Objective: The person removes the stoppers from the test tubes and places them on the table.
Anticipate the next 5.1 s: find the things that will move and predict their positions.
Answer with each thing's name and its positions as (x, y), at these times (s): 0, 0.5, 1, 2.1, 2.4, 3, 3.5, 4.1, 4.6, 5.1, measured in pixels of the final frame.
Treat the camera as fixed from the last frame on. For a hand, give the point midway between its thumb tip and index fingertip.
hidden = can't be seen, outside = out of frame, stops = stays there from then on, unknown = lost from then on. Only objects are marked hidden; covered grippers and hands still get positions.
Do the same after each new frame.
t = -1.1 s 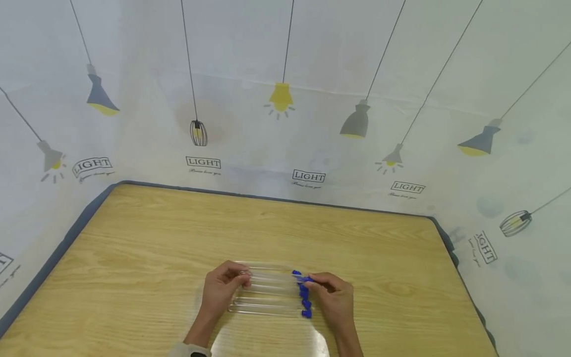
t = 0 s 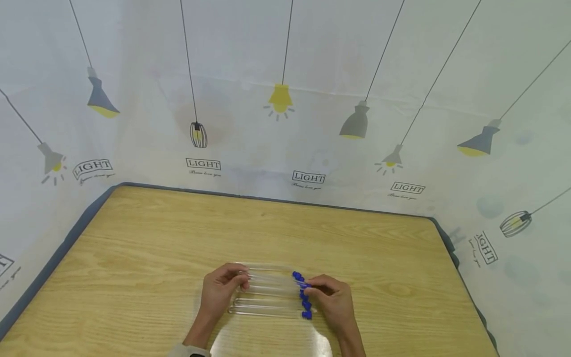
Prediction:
clear glass test tube: (272, 278) (273, 276) (272, 275) (272, 275) (271, 275) (271, 276) (271, 277) (270, 279) (271, 280) (260, 271)
blue stopper: (304, 285) (306, 281) (306, 279) (306, 280) (305, 280) (305, 280) (304, 283) (302, 286) (303, 286) (324, 282)
right hand: (306, 281) (308, 276) (308, 275) (306, 276) (306, 276) (306, 276) (305, 278) (303, 282) (303, 282) (320, 276)

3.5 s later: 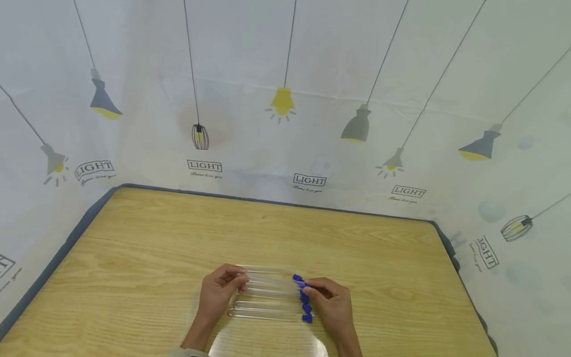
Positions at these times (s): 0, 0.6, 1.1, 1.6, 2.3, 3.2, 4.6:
clear glass test tube: (271, 280) (271, 282) (271, 283) (260, 274) (267, 268) (258, 251) (266, 259)
blue stopper: (304, 286) (303, 289) (303, 290) (324, 285) (314, 273) (302, 264) (297, 263)
left hand: (249, 271) (248, 271) (249, 273) (243, 269) (244, 263) (238, 247) (247, 252)
right hand: (305, 281) (303, 285) (304, 285) (321, 280) (313, 269) (302, 259) (298, 257)

